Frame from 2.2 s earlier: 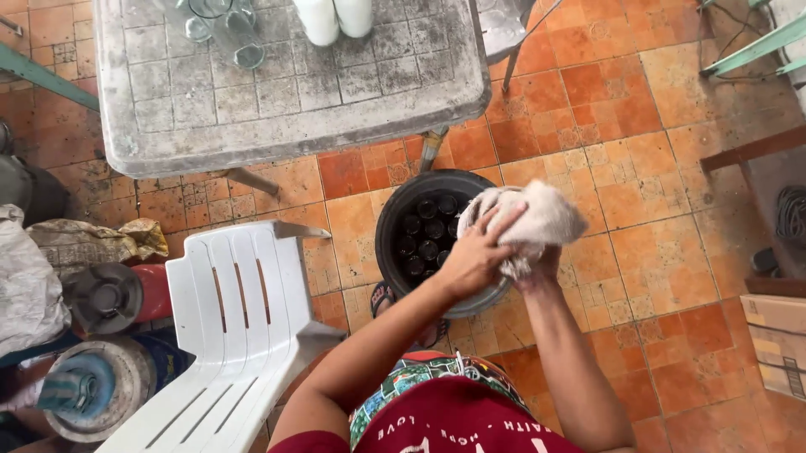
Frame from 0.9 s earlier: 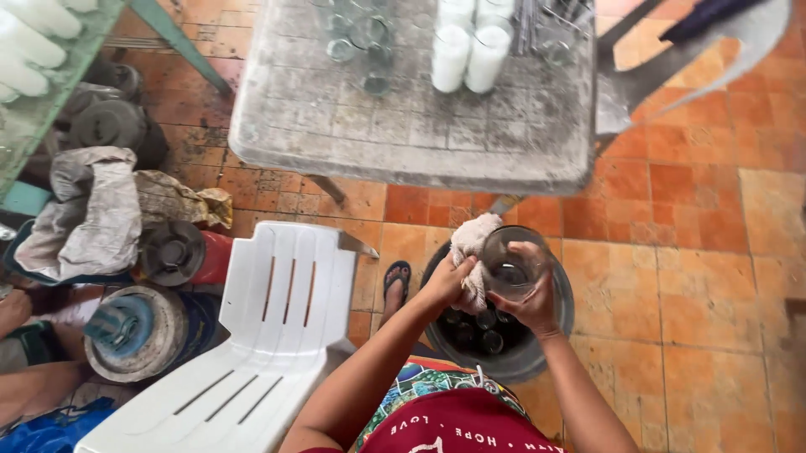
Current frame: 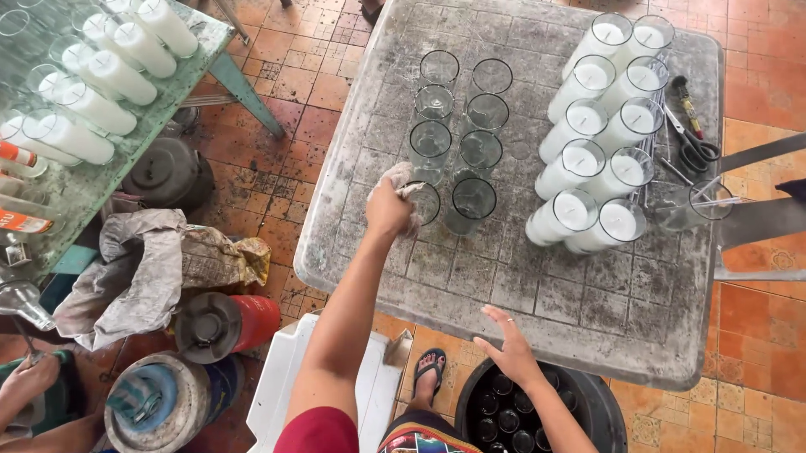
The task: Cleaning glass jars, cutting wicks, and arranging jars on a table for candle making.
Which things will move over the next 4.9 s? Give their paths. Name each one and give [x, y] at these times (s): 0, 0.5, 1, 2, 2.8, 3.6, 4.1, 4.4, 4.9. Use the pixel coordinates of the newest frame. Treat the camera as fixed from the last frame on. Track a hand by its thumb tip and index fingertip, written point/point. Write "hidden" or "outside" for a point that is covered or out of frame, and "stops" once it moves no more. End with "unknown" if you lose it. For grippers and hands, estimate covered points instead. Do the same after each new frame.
beige cleaning rag: [398, 186] [404, 172] [390, 207] [412, 206] [398, 210] outside [521, 429] [521, 422] outside
clear glass jar: [418, 208] [425, 188] [426, 176] stops
clear glass jar: hidden hidden hidden hidden hidden [581, 405] [581, 405] [573, 398] outside
left hand: [406, 204]/[398, 192] [412, 182]/[397, 172] [395, 214]/[393, 214] [420, 209]/[422, 203] [405, 224]/[393, 221] outside [523, 421]/[519, 419] [524, 413]/[521, 412] [554, 441]/[556, 444]
right hand: [475, 340]/[482, 310] [462, 257]/[488, 226] [454, 225]/[497, 194] [452, 214]/[487, 176] [473, 234]/[496, 214] outside [560, 421]/[579, 417] [552, 395]/[574, 386] outside

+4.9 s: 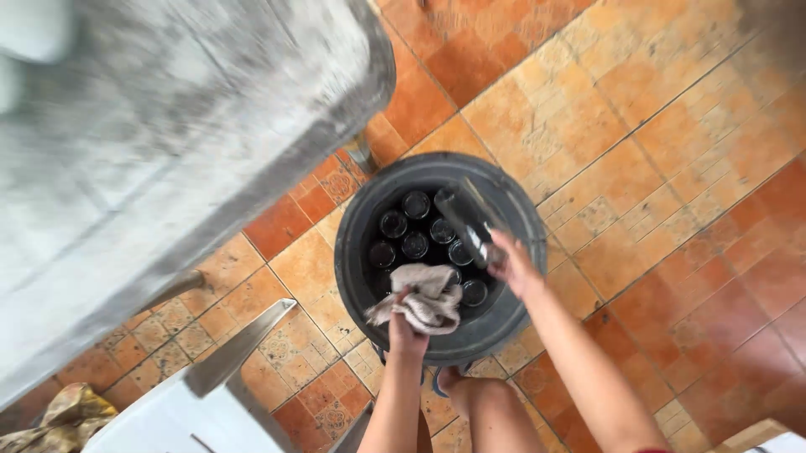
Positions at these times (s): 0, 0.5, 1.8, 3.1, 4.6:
beige cleaning rag: [421, 297] outside hidden outside [269, 370]
clear glass jar: [470, 224] outside hidden outside outside
left hand: [403, 287]/[415, 283] outside unknown
right hand: [489, 231]/[500, 239] [711, 394]/[554, 349] outside outside [415, 313]/[427, 318]

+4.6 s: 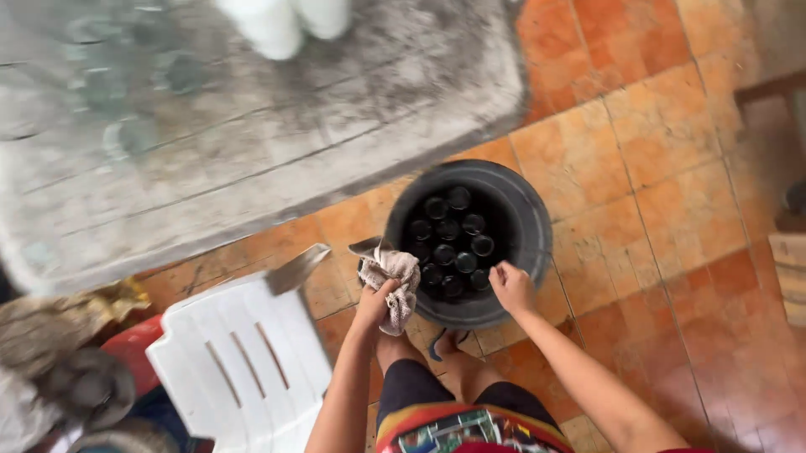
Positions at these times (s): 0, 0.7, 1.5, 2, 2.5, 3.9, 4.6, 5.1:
beige cleaning rag: [392, 279] [423, 259] [519, 292] [660, 358] [577, 379] outside [457, 374] [286, 346]
clear glass jar: [458, 199] [456, 193] [581, 316] [622, 298] [588, 309] [688, 364] [540, 427] [260, 257]
left hand: [399, 278]/[388, 274] [431, 257]/[428, 263] [551, 304]/[527, 298] [590, 383]/[612, 377] [569, 402]/[565, 401] outside [479, 378]/[468, 351] [208, 278]/[271, 270]
right hand: [490, 271]/[497, 276] [454, 204]/[447, 186] [576, 351]/[584, 315] [669, 308]/[604, 295] [653, 297]/[572, 289] [719, 446]/[646, 369] outside/[571, 441] [223, 337]/[209, 249]

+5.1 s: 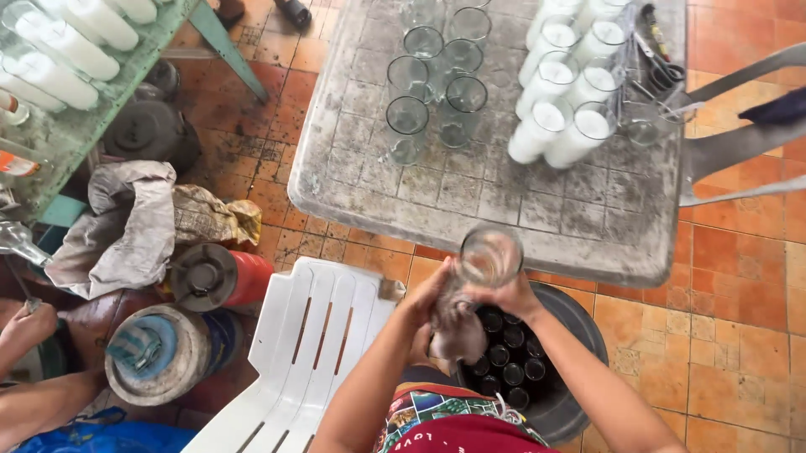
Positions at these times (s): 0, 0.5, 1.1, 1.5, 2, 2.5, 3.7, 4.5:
beige cleaning rag: [456, 327] [393, 231] [366, 149] [369, 143] [371, 157] [373, 157] [478, 242] [520, 199]
clear glass jar: [461, 111] [461, 111] [461, 111] [461, 111] [465, 94] [467, 98] [462, 103] [462, 103]
clear glass jar: [485, 264] [457, 155] [460, 146] [456, 141] [449, 143] stops
left hand: [453, 257]/[465, 276] [390, 217]/[394, 222] [425, 148]/[380, 143] [419, 147]/[377, 141] [401, 171]/[385, 148] [402, 171]/[384, 148] [490, 243]/[479, 237] [386, 109]/[391, 108]
right hand: [458, 294]/[485, 243] [434, 171]/[468, 138] [436, 161]/[470, 113] [437, 152]/[468, 113] [430, 87]/[434, 88] [428, 88]/[434, 91] [479, 276]/[512, 220] [512, 185]/[519, 165]

